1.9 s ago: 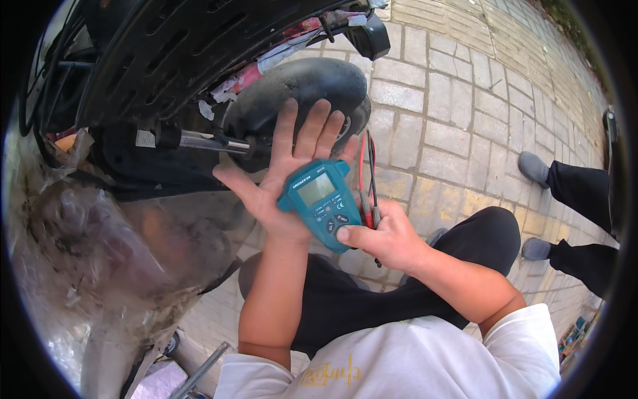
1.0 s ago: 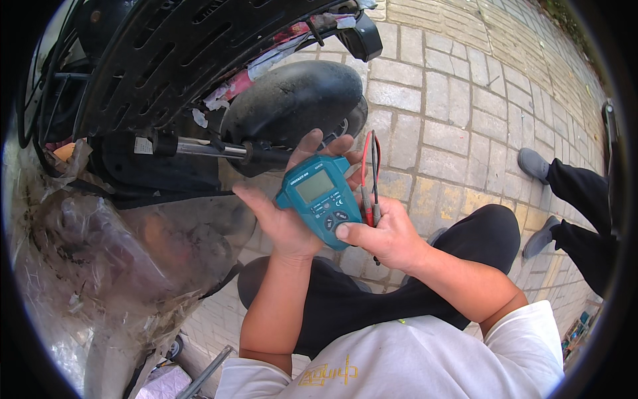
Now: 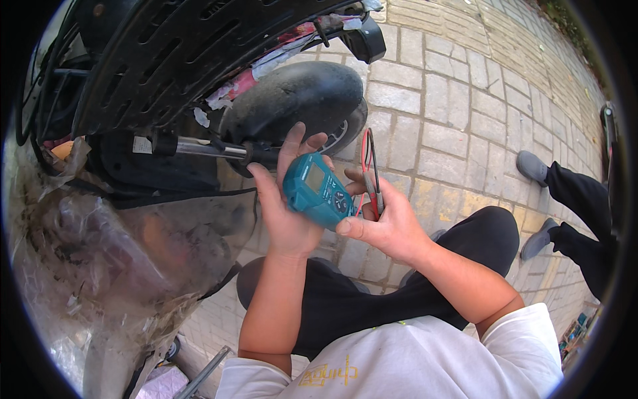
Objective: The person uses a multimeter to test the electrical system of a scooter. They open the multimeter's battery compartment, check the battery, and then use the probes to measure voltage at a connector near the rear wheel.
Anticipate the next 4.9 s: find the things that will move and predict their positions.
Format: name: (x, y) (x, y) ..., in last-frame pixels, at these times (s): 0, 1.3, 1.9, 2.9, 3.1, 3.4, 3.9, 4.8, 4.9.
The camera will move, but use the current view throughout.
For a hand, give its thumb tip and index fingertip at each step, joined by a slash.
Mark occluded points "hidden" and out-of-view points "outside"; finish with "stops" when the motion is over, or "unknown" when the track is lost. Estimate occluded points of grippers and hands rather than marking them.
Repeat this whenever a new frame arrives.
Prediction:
teal multimeter: (319, 192) (371, 166) (373, 163) (356, 162) (322, 200) (333, 189) (356, 166) (365, 186) (368, 184)
black test probe: (379, 202) (398, 233) (394, 231) (400, 210) (380, 235) (394, 226) (416, 198) (434, 178) (434, 178)
red test probe: (373, 199) hidden hidden hidden (368, 216) (386, 208) (400, 180) (423, 178) (423, 178)
left hand: (237, 169)/(304, 123) (361, 205)/(368, 179) (311, 164)/(321, 156) (244, 167)/(314, 120) (213, 167)/(298, 97) (195, 166)/(266, 91) (314, 141)/(362, 137) (360, 207)/(347, 186) (363, 205)/(355, 186)
right hand: (338, 219)/(344, 186) (387, 149)/(369, 187) (379, 159)/(366, 177) (367, 203)/(357, 189) (358, 235)/(345, 226) (357, 217)/(348, 221) (388, 191)/(395, 201) (385, 194)/(364, 196) (391, 191)/(372, 190)

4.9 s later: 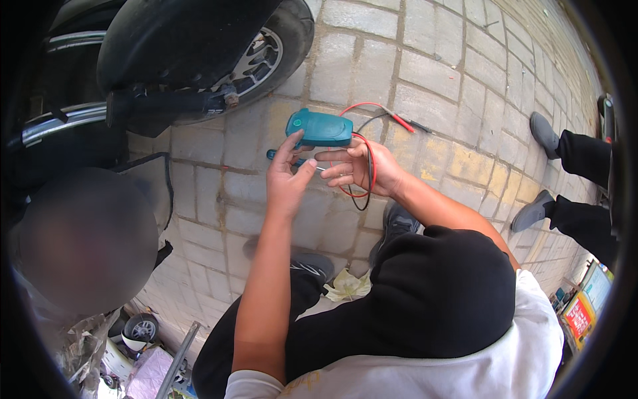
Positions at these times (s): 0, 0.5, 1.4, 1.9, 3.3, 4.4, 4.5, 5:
teal multimeter: (320, 129) (341, 128) (351, 138) (263, 156) (296, 133) (286, 131) (286, 131) (305, 136)
teal-handled screwdriver: (297, 162) (297, 162) (297, 162) (290, 162) (426, 153) (399, 162) (405, 155) (429, 145)
teal battery cover with kickstand: (327, 129) (347, 132) (349, 144) (269, 165) (307, 144) (299, 142) (300, 143) (316, 146)
left hand: (312, 159)/(301, 133) (320, 146)/(319, 149) (328, 123)/(305, 108) (258, 147)/(255, 138) (307, 127)/(299, 111) (300, 124)/(291, 110) (304, 126)/(295, 113) (315, 127)/(314, 117)
right hand: (354, 138)/(328, 137) (380, 112)/(351, 126) (368, 138)/(350, 145) (307, 178)/(305, 161) (458, 165)/(465, 133) (437, 164)/(433, 138) (439, 164)/(442, 128) (476, 145)/(463, 98)

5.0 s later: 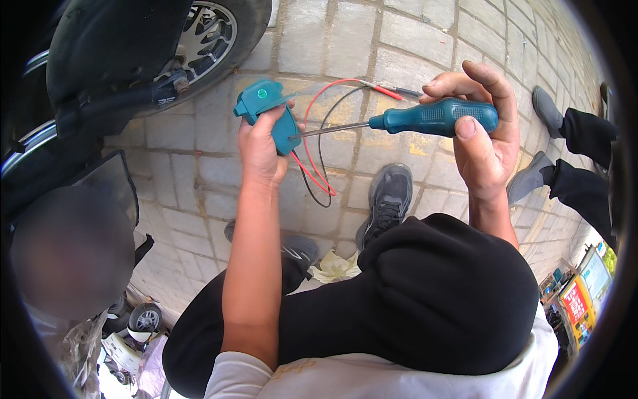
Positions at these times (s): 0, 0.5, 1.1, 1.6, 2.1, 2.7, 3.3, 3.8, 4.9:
teal multimeter: (268, 114) (315, 117) (309, 118) (305, 118) (302, 117) (303, 118) (300, 125) (306, 124) (309, 131)
teal-handled screwdriver: (409, 120) (459, 117) (454, 130) (449, 133) (447, 136) (420, 123) (415, 141) stops
teal battery cover with kickstand: (282, 124) (327, 132) (324, 133) (320, 133) (316, 132) (314, 134) (302, 131) (311, 132) (369, 118)
left hand: (278, 103)/(278, 91) (327, 105)/(324, 91) (322, 107)/(317, 97) (321, 107)/(313, 96) (318, 108)/(308, 101) (323, 109)/(299, 100) (277, 107)/(309, 104) (290, 105)/(316, 104) (282, 111)/(325, 103)
right hand: (472, 121)/(453, 60) (349, 136)/(349, 131) (348, 135)/(347, 127) (350, 134)/(347, 129) (365, 126)/(359, 118) (392, 110)/(381, 117) (337, 137)/(337, 127) (333, 152)/(333, 146) (376, 115)/(376, 106)

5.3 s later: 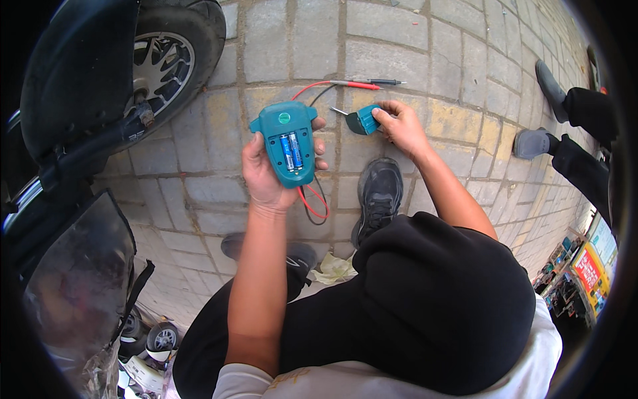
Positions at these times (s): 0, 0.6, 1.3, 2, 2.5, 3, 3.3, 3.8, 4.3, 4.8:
teal multimeter: (288, 143) (296, 137) (306, 138) (307, 132) (305, 136) (290, 137) (278, 139) (273, 139) (288, 139) (299, 137)
blue AAA battery: (287, 152) (295, 146) (310, 151) (330, 129) (379, 118) (380, 121) (380, 122) (380, 124) (380, 124) hidden
black test probe: (380, 81) (380, 81) (380, 81) (380, 81) (380, 81) (380, 81) (380, 81) (381, 81) (388, 89) (370, 131)
left hand: (251, 132)/(300, 106) (251, 124)/(307, 100) (275, 122)/(320, 105) (265, 110)/(319, 93) (263, 112)/(323, 90) (255, 119)/(307, 103) (246, 125)/(292, 109) (237, 125)/(288, 108) (246, 122)/(302, 104) (260, 118)/(312, 104)
right hand: (374, 110)/(376, 106) (342, 140)/(338, 133) (320, 143)/(322, 136) (344, 113)/(349, 102) (388, 93)/(376, 80) (378, 108)/(375, 102) (377, 117)/(378, 111) (380, 103)/(384, 96) (387, 96)/(388, 81) (371, 123)/(367, 129)

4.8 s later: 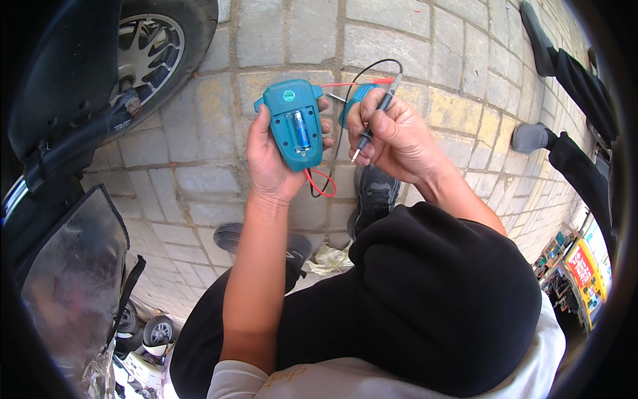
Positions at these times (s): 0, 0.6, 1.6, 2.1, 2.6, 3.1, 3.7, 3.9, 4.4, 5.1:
black test probe: (377, 118) (364, 129) (360, 145) (366, 109) (373, 96) (368, 91) (370, 80) (369, 117) (368, 95) (374, 86)
left hand: (254, 103)/(309, 88) (241, 107)/(308, 86) (228, 112)/(304, 72) (229, 115)/(295, 81) (232, 103)/(310, 84) (234, 98)/(315, 86) (242, 96)/(316, 85) (239, 97)/(309, 79) (229, 100)/(312, 77) (228, 99)/(318, 79)
right hand: (375, 110)/(370, 115) (330, 129)/(332, 112) (324, 135)/(324, 122) (327, 121)/(326, 109) (338, 112)/(330, 101) (339, 107)/(333, 104) (339, 91)/(335, 94) (334, 118)/(328, 98) (339, 90)/(334, 97) (340, 90)/(342, 99)

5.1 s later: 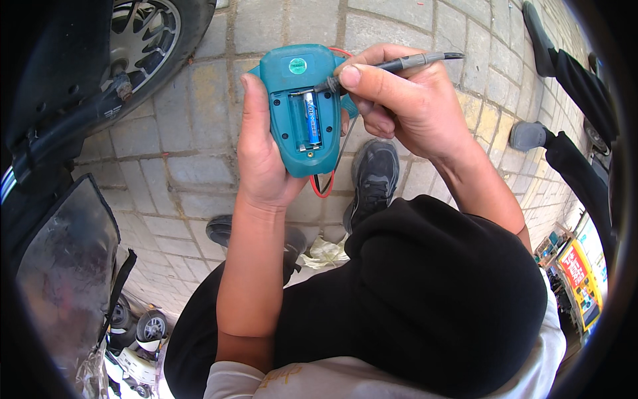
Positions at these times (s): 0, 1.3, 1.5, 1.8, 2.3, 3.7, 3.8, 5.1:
black test probe: (385, 68) (387, 113) (382, 123) (382, 86) (383, 79) (399, 98) (399, 96) (409, 91)
left hand: (225, 81)/(321, 63) (221, 84)/(306, 56) (218, 81)/(303, 54) (223, 79)/(318, 61) (234, 76)/(317, 64) (229, 77)/(319, 60) (237, 75)/(322, 62) (330, 126)/(314, 75)
right hand: (346, 72)/(347, 83) (340, 117)/(336, 93) (338, 115)/(330, 97) (340, 100)/(330, 85) (352, 82)/(337, 82) (352, 103)/(346, 86) (352, 102)/(346, 85) (369, 92)/(360, 87)

